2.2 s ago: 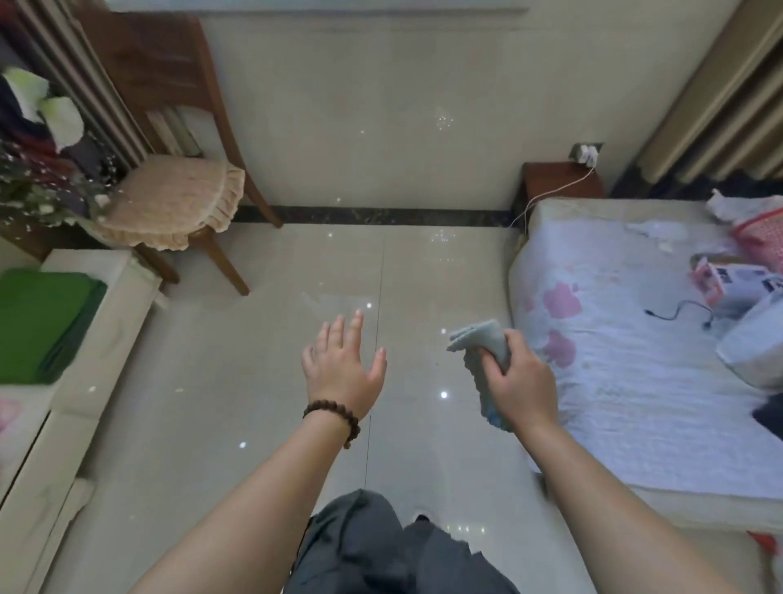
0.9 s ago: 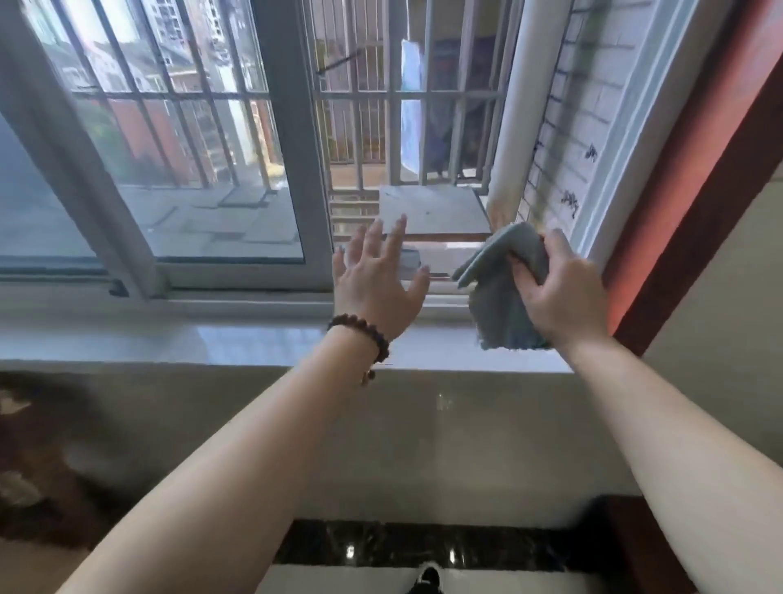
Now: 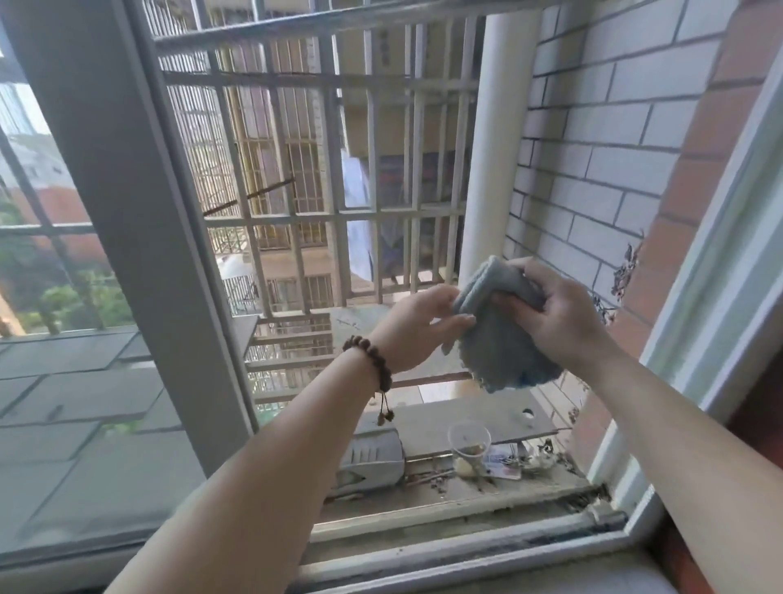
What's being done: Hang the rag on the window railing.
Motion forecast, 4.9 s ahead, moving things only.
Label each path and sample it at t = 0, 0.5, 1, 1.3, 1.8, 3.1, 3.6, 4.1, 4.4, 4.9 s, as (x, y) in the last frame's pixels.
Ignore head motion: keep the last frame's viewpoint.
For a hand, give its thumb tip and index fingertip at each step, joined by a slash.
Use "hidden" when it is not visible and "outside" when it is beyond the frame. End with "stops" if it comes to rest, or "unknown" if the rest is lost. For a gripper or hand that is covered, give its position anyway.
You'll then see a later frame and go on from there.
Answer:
gray-green rag with scalloped edges: (499, 331) (456, 290) (473, 297) (488, 269) (521, 217) (485, 62) (487, 81) (491, 73) (492, 53) (491, 65)
left hand: (466, 317)/(465, 315) (458, 239)/(459, 258) (502, 245)/(470, 266) (485, 251)/(466, 242) (418, 156)/(436, 166) unknown
right hand: (493, 293)/(491, 273) (460, 296)/(470, 258) (468, 243)/(464, 244) (512, 183)/(506, 191) (588, 84)/(593, 98) outside outside outside outside outside

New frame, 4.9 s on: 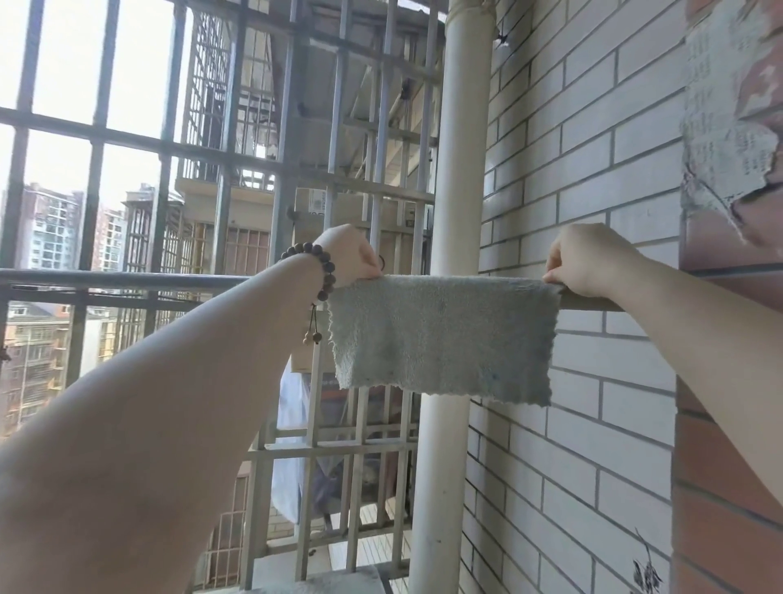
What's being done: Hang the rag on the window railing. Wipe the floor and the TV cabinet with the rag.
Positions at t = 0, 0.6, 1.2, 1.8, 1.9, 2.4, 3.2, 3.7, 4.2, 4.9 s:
left hand: (381, 269)/(377, 272) (385, 269)/(384, 273) (323, 319)/(312, 341) (339, 380)/(328, 397) (341, 381)/(330, 387) (356, 429)/(317, 369) outside unknown
right hand: (550, 272)/(554, 278) (523, 271)/(520, 282) (529, 330)/(556, 332) (530, 392)/(543, 409) (527, 395)/(547, 412) (504, 447)/(528, 401) outside unknown

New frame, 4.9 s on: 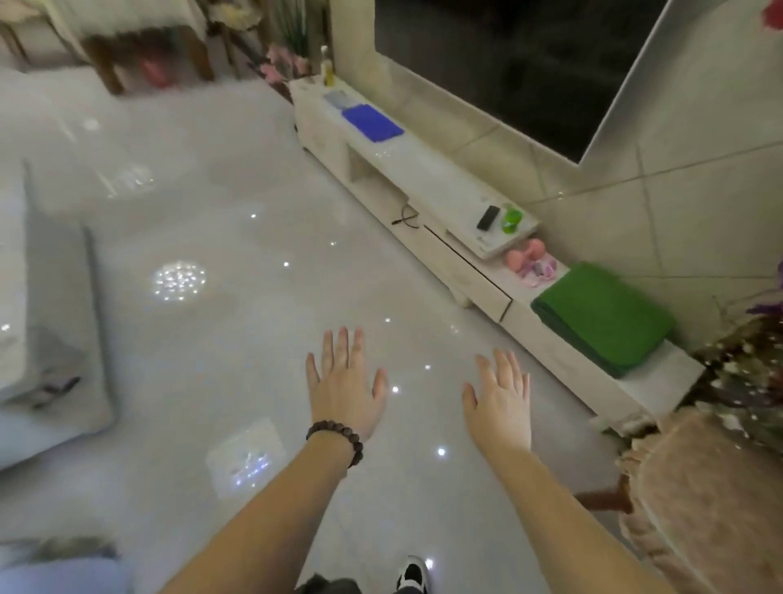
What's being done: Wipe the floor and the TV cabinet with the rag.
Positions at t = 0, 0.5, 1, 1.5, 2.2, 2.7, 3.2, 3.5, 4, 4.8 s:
left hand: (379, 362)/(354, 323) (288, 255)/(260, 234) (241, 142)/(220, 126) (264, 80)/(247, 68) (254, 37)/(246, 28) (278, 34)/(277, 27) (315, 55)/(318, 49) (332, 82)/(337, 76) (338, 99)/(346, 91) (332, 88)/(339, 83)
right hand: (471, 378)/(481, 350) (360, 253)/(364, 234) (300, 143)/(307, 133) (310, 89)/(314, 84) (292, 53)/(299, 51) (304, 53)/(314, 53) (332, 71)/(340, 73) (344, 93)/(351, 94) (354, 105)/(363, 106) (337, 85)/(341, 89)

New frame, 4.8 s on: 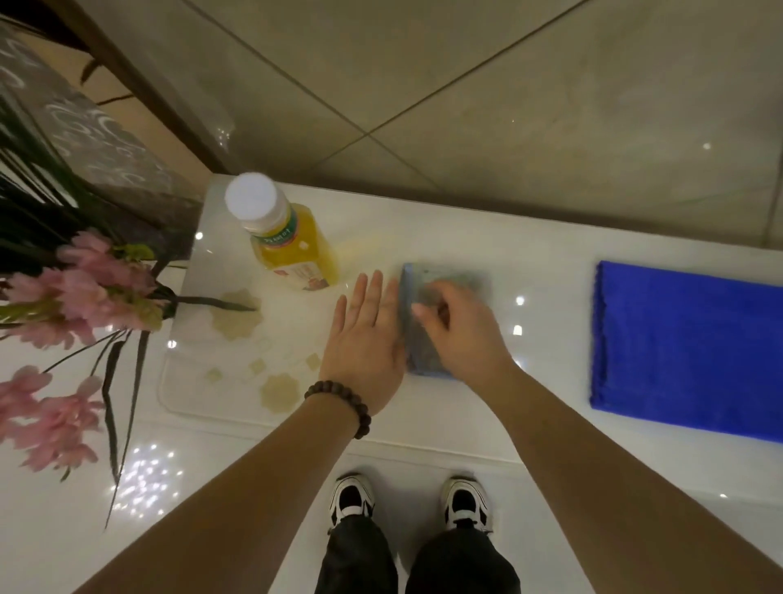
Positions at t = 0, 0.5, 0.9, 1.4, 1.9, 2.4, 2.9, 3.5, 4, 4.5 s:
gray and light blue folded rag: (443, 318) (441, 320) (458, 327) outside outside outside outside outside outside outside
left hand: (399, 325)/(388, 269) (376, 358)/(356, 302) (351, 389)/(312, 335) outside outside outside outside outside outside outside
right hand: (417, 301)/(424, 290) (395, 317)/(429, 267) (441, 357)/(429, 289) outside/(202, 592) outside outside outside outside outside outside

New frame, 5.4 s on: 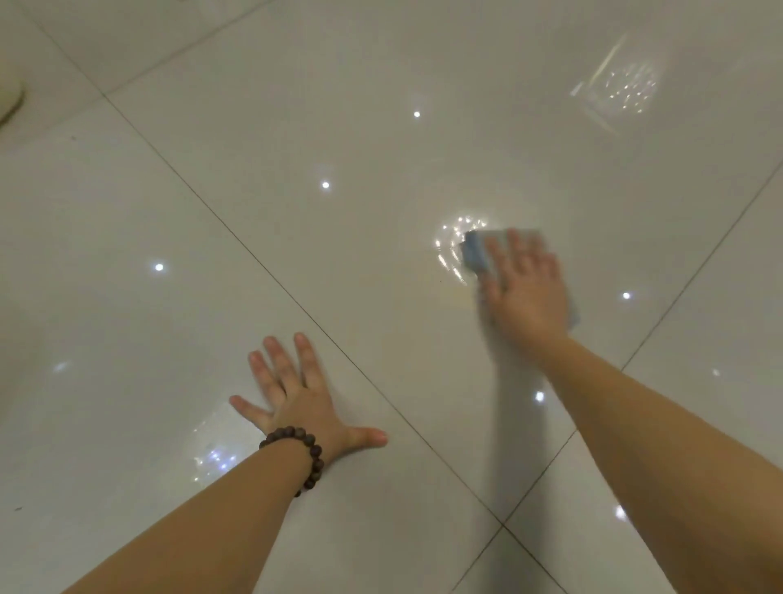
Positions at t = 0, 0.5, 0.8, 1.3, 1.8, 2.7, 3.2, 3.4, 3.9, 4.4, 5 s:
gray and light blue folded rag: (514, 272) (445, 223) (469, 230) (442, 405) (537, 406) (306, 332) (218, 366) (169, 442) outside (520, 506) (563, 540)
left hand: (397, 435)/(291, 333) (395, 436)/(289, 335) (394, 436)/(289, 335) (398, 437)/(292, 335) (396, 443)/(296, 338) (152, 570)/outside (149, 573)/outside (148, 576)/outside (126, 593)/outside outside outside
right hand: (484, 276)/(490, 241) (412, 216)/(426, 181) (442, 231)/(451, 196) (403, 436)/(392, 386) (512, 424)/(496, 379) (268, 340)/(268, 295) (170, 380)/(184, 324) (149, 479)/(130, 435) outside (494, 513)/(512, 453) (526, 530)/(563, 488)

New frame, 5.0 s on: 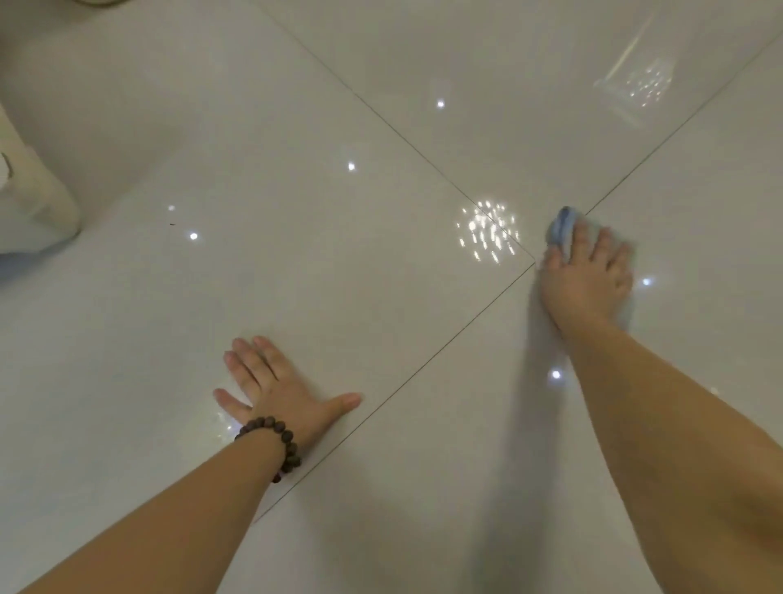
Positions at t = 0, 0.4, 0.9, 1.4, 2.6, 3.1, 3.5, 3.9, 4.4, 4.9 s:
gray and light blue folded rag: (585, 257) (590, 324) (547, 401) (478, 392) (230, 306) (232, 213) (174, 222) (224, 245) (296, 308) (384, 345)
left hand: (365, 390)/(254, 338) (365, 393)/(255, 338) (273, 488)/(184, 430) (201, 551)/(76, 514) (72, 410)/outside (71, 410)/outside (69, 409)/outside (67, 410)/outside (76, 415)/outside (69, 564)/outside
right hand: (555, 247)/(585, 222) (559, 323)/(570, 283) (515, 394)/(529, 350) (443, 384)/(473, 347) (216, 330)/(201, 292) (198, 212)/(214, 177) (149, 232)/(161, 191) (194, 244)/(221, 211) (268, 312)/(291, 274) (359, 352)/(386, 317)

